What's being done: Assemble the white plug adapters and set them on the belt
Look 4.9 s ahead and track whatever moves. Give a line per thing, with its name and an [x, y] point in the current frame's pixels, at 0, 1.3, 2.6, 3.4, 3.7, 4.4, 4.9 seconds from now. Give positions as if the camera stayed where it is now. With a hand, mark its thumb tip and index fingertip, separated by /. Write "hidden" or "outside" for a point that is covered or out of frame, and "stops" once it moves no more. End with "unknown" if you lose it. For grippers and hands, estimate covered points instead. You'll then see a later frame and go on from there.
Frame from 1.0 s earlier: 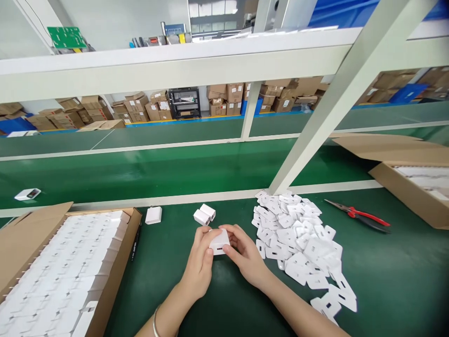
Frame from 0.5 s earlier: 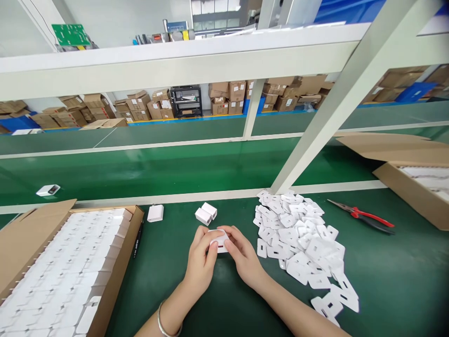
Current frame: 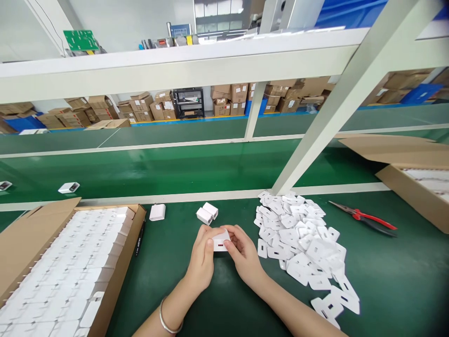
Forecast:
white plug adapter: [220, 241] [182, 253] hidden hidden hidden hidden hidden
white plug adapter: [204, 216] [204, 216] [204, 218] [201, 226] [201, 225] [220, 237] [223, 236]
white slotted cover plate: [262, 248] [262, 248] [240, 245] [235, 238] [237, 230] [222, 230] [225, 241]
left hand: [211, 238]/[226, 232] [188, 259]/[181, 242] [208, 228]/[201, 211] [201, 233]/[202, 219] [200, 230]/[202, 217] [211, 228]/[223, 230] [219, 237]/[227, 231]
right hand: [225, 239]/[220, 232] [216, 271]/[214, 236] [240, 251]/[237, 245] [244, 241]/[237, 240] [240, 234]/[237, 230] [235, 237]/[218, 230] [227, 236]/[218, 226]

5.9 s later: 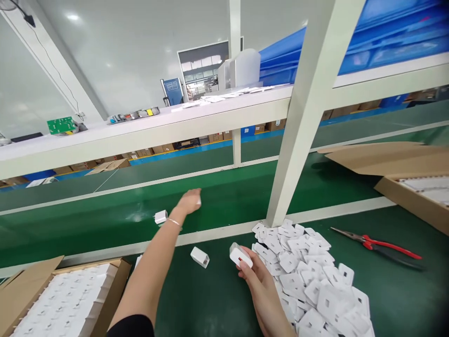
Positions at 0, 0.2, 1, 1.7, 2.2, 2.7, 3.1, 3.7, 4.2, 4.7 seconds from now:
white plug adapter: [240, 256] [239, 257] [230, 265] [217, 284] [220, 287] [222, 288] [220, 288] [219, 289] [195, 303] [89, 297]
white plug adapter: [197, 200] [170, 212] [180, 249] stops
white plug adapter: [161, 217] [167, 220] [180, 257] stops
white slotted cover plate: [241, 259] [240, 260] [231, 270] [217, 295] [220, 294] [222, 294] [220, 294] [220, 305] hidden hidden
left hand: [204, 204]/[203, 196] [177, 212]/[176, 205] [191, 257]/[191, 236] [211, 290]/[222, 276] [209, 282]/[225, 277] [214, 282]/[227, 282] [212, 283]/[225, 282] [213, 299]/[223, 281] [197, 310]/[194, 281] [82, 320]/[83, 297]
right hand: [243, 258]/[238, 248] [241, 258]/[237, 248] [232, 270]/[230, 255] [219, 298]/[215, 270] [222, 285]/[217, 274] [222, 284]/[218, 275] [220, 287]/[217, 273] [222, 295]/[218, 277] [212, 324]/[216, 273] [230, 289]/[231, 269]

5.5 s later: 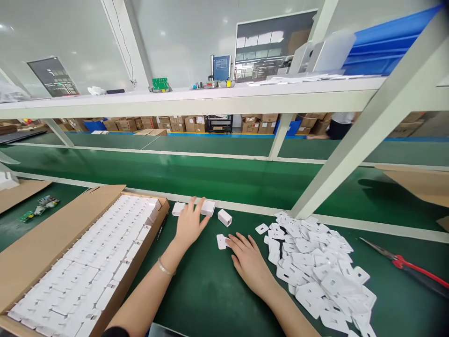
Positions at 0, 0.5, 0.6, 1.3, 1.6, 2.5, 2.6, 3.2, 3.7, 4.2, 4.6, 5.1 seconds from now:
white plug adapter: [208, 206] [209, 213] [210, 220] [223, 245] [224, 246] [188, 269] [201, 299] [212, 250] [237, 266] [237, 269] stops
black tweezers: [161, 229] [161, 229] [161, 229] [161, 229] [161, 229] [180, 238] [195, 252] [260, 236] [271, 257] [278, 261] [278, 267] [269, 292]
left hand: [207, 215]/[203, 200] [207, 215]/[213, 205] [206, 217]/[216, 211] [216, 232]/[228, 239] [218, 232]/[228, 241] [192, 269]/[190, 266] [206, 302]/[202, 302] [219, 262]/[218, 249] [245, 277]/[242, 266] [245, 280]/[240, 268] [246, 282]/[240, 269] [242, 279]/[239, 267]
right hand: [236, 253]/[223, 241] [243, 251]/[233, 245] [246, 249]/[238, 241] [241, 250]/[240, 237] [242, 248]/[241, 236] [236, 248]/[231, 238] [225, 257]/[216, 246] [248, 237]/[243, 231] [259, 253]/[249, 249] [260, 257]/[251, 255] [259, 261]/[250, 258] [250, 270]/[239, 258]

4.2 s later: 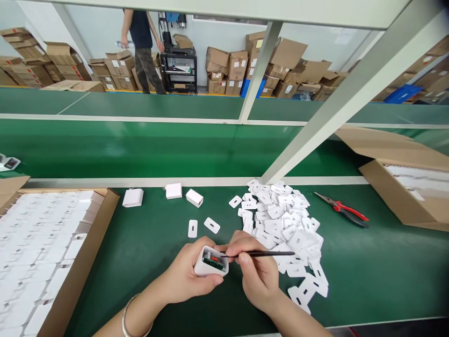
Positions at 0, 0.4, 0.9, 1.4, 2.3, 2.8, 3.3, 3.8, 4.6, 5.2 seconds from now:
black tweezers: [261, 254] [262, 261] [255, 304] [265, 278] [264, 272] [262, 262] [261, 260] [258, 265] [269, 283] [270, 292]
right hand: [240, 254]/[229, 256] [240, 260]/[228, 261] [230, 282]/[215, 272] [241, 272]/[226, 266] [236, 270]/[226, 265] [243, 262]/[229, 262] [243, 262]/[230, 260] [234, 267]/[224, 270] [241, 278]/[227, 268] [241, 285]/[225, 273]

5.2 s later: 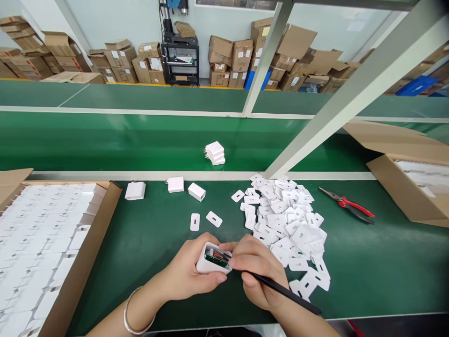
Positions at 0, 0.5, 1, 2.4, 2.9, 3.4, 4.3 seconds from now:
white plug adapter: [214, 258] [214, 257] [213, 258] [215, 259] [213, 257] [166, 216] [204, 233]
white slotted cover plate: [214, 219] [214, 219] [214, 219] [214, 219] [214, 219] [208, 219] [206, 236]
black tweezers: [275, 286] [275, 291] [274, 291] [271, 246] [289, 248] [187, 251] [187, 251]
left hand: [226, 277]/[216, 259] [226, 276]/[217, 258] [226, 276]/[218, 257] [228, 279]/[221, 257] [224, 269]/[226, 247] [179, 220]/[178, 208] [198, 225]/[210, 232]
right hand: [245, 278]/[228, 266] [246, 280]/[226, 266] [244, 282]/[224, 266] [254, 249]/[240, 253] [265, 234]/[252, 229] [207, 231]/[201, 216] [210, 239]/[203, 227]

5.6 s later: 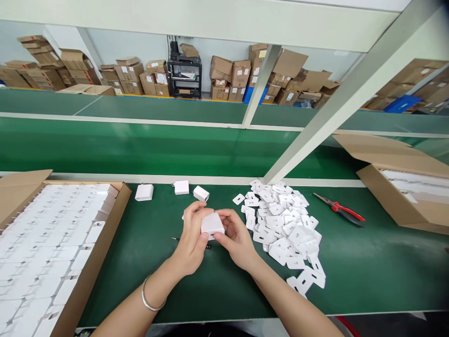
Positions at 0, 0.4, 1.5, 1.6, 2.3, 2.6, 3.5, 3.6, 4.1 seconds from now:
white plug adapter: [201, 194] [201, 194] [201, 194] [201, 194] [201, 194] [203, 195] [206, 220] [207, 221] [209, 223]
white plug adapter: [213, 224] [214, 225] [113, 195] [100, 197] hidden hidden hidden hidden hidden
white slotted cover plate: [198, 215] [198, 215] [198, 215] [198, 215] [196, 224] [204, 224] [226, 215] [221, 217] [216, 218]
left hand: [206, 232]/[214, 213] [210, 229]/[219, 221] [118, 197]/[109, 183] [102, 202]/[96, 191] [180, 198]/[175, 183] [205, 199]/[206, 193] [209, 226]/[213, 215] [211, 230]/[216, 219] [204, 220]/[214, 217]
right hand: [214, 233]/[215, 217] [217, 230]/[214, 216] [217, 224]/[217, 207] [216, 226]/[216, 210] [200, 237]/[194, 227] [210, 228]/[207, 225] [223, 229]/[216, 215] [219, 232]/[212, 218] [216, 228]/[213, 211]

